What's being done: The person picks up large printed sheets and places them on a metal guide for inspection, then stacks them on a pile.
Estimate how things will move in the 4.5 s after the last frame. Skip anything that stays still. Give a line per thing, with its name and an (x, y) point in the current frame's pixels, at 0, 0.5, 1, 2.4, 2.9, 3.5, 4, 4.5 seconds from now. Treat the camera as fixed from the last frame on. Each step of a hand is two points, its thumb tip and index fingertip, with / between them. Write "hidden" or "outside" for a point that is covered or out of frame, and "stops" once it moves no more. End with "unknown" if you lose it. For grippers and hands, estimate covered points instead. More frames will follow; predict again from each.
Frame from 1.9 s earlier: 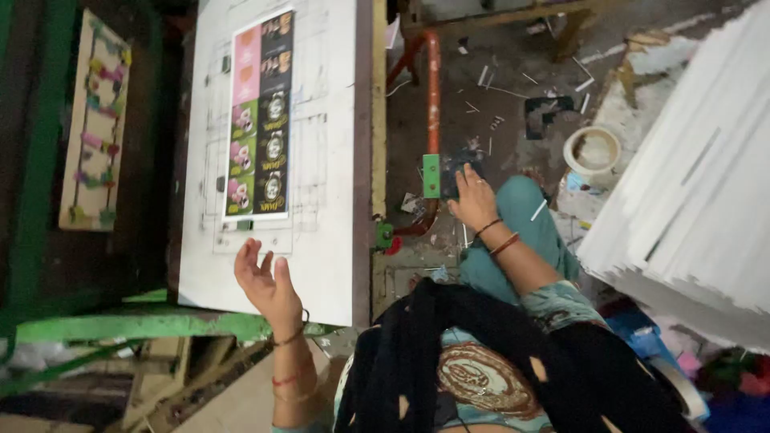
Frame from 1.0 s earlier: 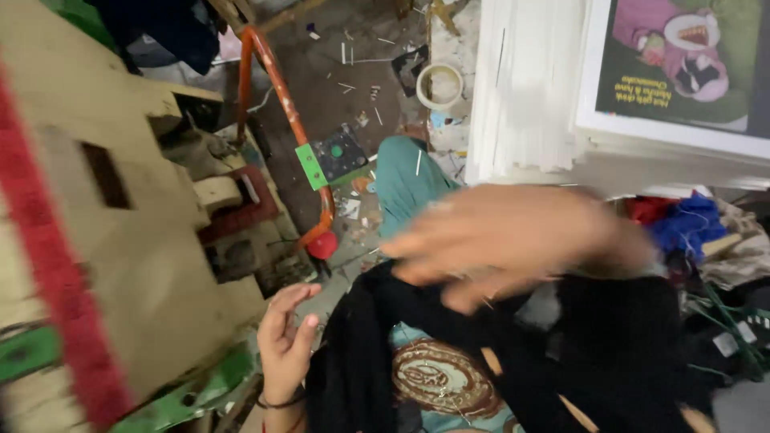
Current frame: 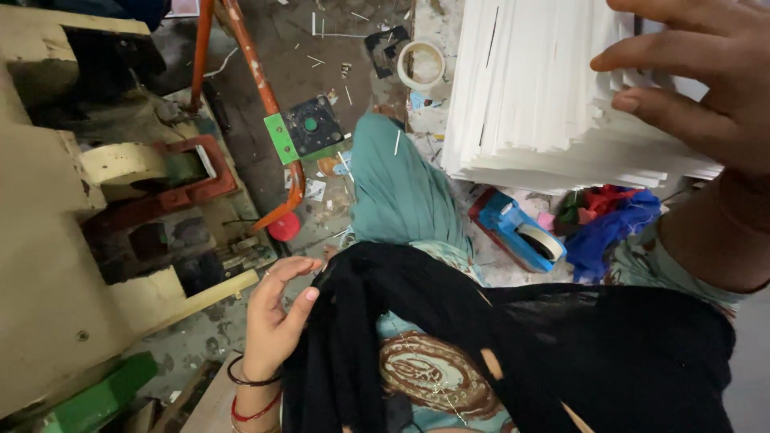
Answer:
printed sheet with pink, green and black panels: (698, 36) (711, 43) (242, 122) (101, 152) (89, 147) (104, 178) (66, 207) (66, 207)
left hand: (315, 289)/(311, 265) (312, 286)/(307, 263) (278, 251)/(276, 186) (134, 245)/(126, 250) (116, 258)/(104, 279) (119, 254)/(109, 269) (117, 322)/(89, 334) (219, 288)/(197, 280)
right hand: (615, 105)/(607, 59) (674, 70)/(666, 36) (317, 311)/(328, 294) (249, 288)/(224, 269) (266, 291)/(246, 283) (274, 282)/(254, 276) (259, 288)/(242, 280) (350, 184)/(345, 157)

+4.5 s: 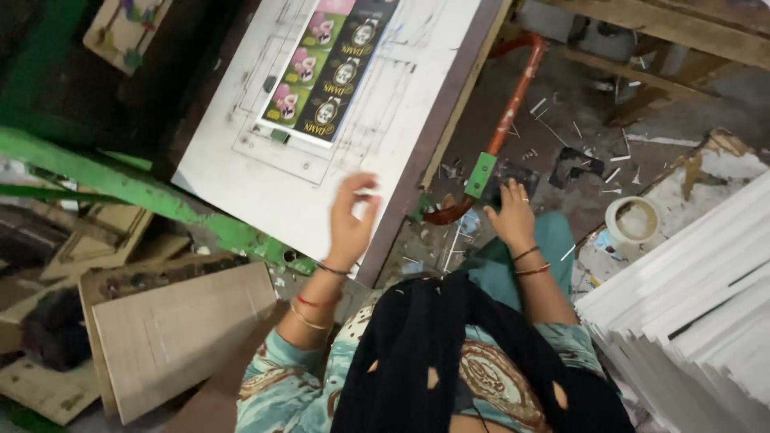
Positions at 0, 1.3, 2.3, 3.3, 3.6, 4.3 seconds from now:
printed sheet with pink, green and black panels: hidden outside outside (372, 57) (215, 118) (381, 22)
left hand: (378, 198)/(373, 179) (470, 274)/(477, 262) (461, 272)/(467, 261) (354, 238)/(350, 213) (335, 219)/(326, 212) (315, 141)/(318, 147)
right hand: (487, 208)/(502, 187) outside outside (480, 193)/(520, 150) (418, 195)/(421, 191) (424, 153)/(456, 120)

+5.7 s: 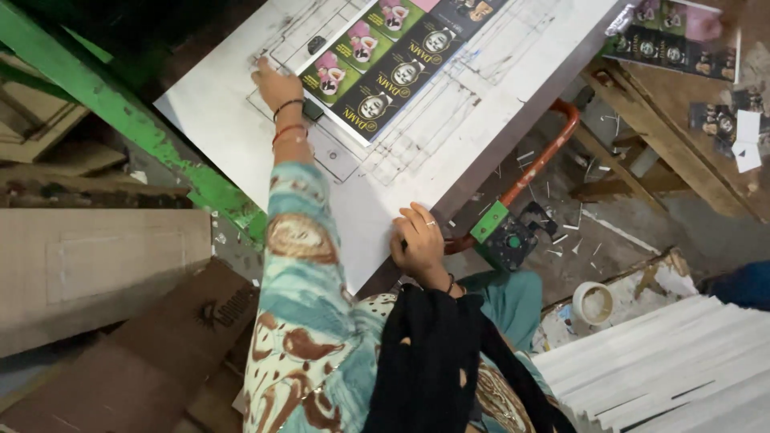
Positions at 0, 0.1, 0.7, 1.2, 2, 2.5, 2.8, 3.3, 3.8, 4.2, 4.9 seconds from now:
printed sheet with pink, green and black panels: (403, 42) (418, 18) stops
printed sheet with pink, green and black panels: outside outside outside outside outside outside outside outside (531, 99) (223, 74) outside
left hand: (286, 76)/(266, 62) (287, 78)/(255, 58) (441, 204)/(437, 166) (470, 274)/(481, 249) (511, 316)/(523, 311) (506, 316)/(517, 311) (506, 318)/(519, 312) (533, 338)/(546, 328) (444, 259)/(458, 244) (309, 213)/(308, 205) (319, 193)/(310, 194)
right hand: (395, 234)/(395, 220) (392, 230)/(395, 220) (489, 233)/(515, 221) (496, 222)/(532, 209) outside outside outside outside (514, 341)/(549, 325) (440, 229)/(446, 218) (429, 220)/(433, 212)

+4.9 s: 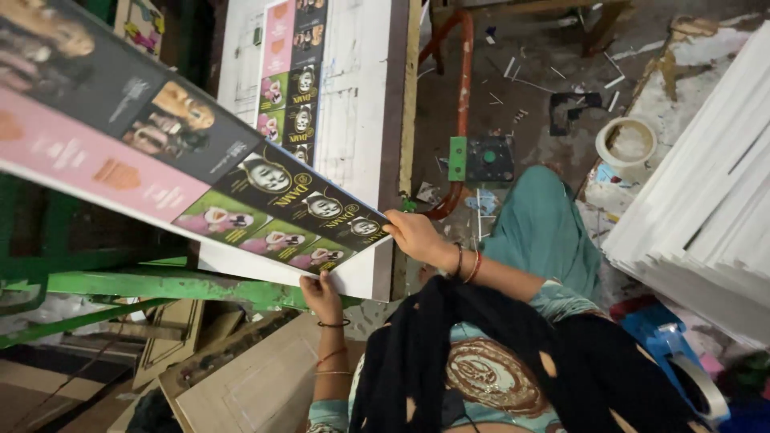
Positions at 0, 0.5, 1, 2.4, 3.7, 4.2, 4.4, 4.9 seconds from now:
printed sheet with pink, green and black panels: (180, 162) (168, 172) (165, 159) (299, 113) (485, 70) stops
left hand: (324, 270)/(319, 276) (323, 274)/(317, 276) (299, 259)/(295, 264) (274, 183)/(266, 191) (373, 237)/(352, 222) (376, 263)/(366, 249) (393, 259)/(384, 244) (550, 230)/(565, 206)
right hand: (383, 228)/(383, 220) (383, 231)/(385, 223) (377, 221)/(386, 214) (393, 249)/(387, 244) (480, 155)/(497, 119) (472, 163)/(481, 133) (534, 248)/(496, 212) outside

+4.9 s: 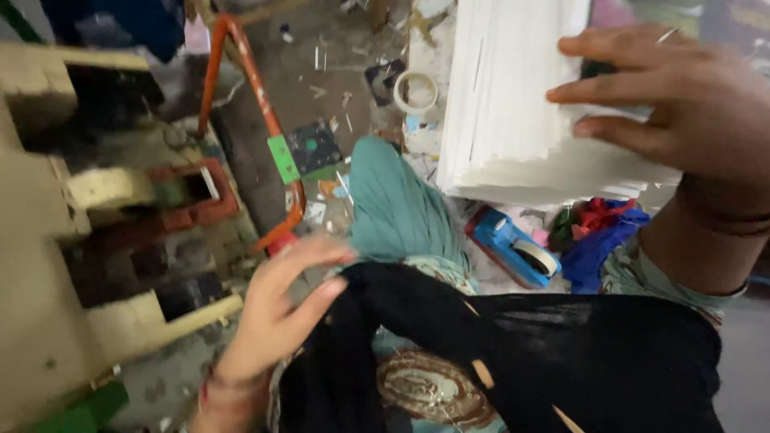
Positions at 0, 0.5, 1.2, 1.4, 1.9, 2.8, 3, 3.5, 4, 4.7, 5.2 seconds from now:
printed sheet with pink, green and black panels: (686, 30) outside (665, 11) (665, 4) (670, 3) (253, 118) (152, 197) (100, 182) (79, 216) (71, 194) (71, 194)
left hand: (338, 282)/(342, 254) (546, 114)/(558, 98) (542, 103)/(549, 111) (550, 108)/(559, 105) (550, 122)/(540, 78) (255, 238)/(266, 225) (173, 281)/(178, 279) (138, 244)/(133, 252) (132, 288)/(127, 300) (120, 350)/(93, 362) (58, 417)/(10, 425)
right hand: (581, 135)/(559, 95) (574, 119)/(559, 78) (565, 112)/(554, 86) (563, 109)/(563, 78) (571, 111)/(571, 80) (316, 294)/(318, 285) (320, 275)/(318, 268) (348, 264)/(344, 257) (348, 246)/(343, 236) (354, 219)/(339, 187) (338, 217)/(323, 184)

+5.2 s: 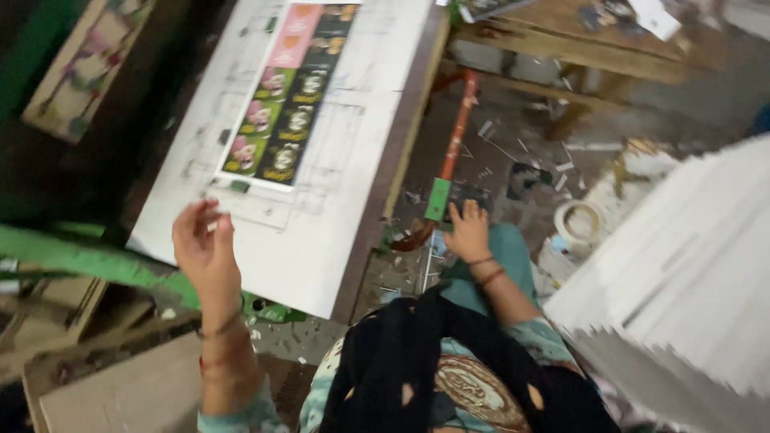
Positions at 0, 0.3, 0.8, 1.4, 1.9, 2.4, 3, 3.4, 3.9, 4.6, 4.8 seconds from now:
printed sheet with pink, green and black panels: outside outside outside outside outside (732, 267) (206, 189) (197, 173) (168, 211) (335, 99) (383, 107)
left hand: (226, 222)/(201, 204) (273, 282)/(261, 269) (396, 305)/(396, 292) (479, 322)/(487, 308) (624, 383)/(647, 369) (598, 286)/(623, 245) (292, 259)/(274, 248) (301, 259)/(298, 256) (303, 255)/(298, 250) (296, 185)/(294, 188) (312, 150)/(308, 147)
right hand: (444, 234)/(453, 202) (452, 233)/(459, 203) (574, 378)/(556, 330) outside outside (649, 391)/(684, 376) (391, 231)/(397, 224) (392, 238)/(397, 233) (392, 238)/(396, 235) (392, 219)/(411, 201) (373, 276)/(381, 237)

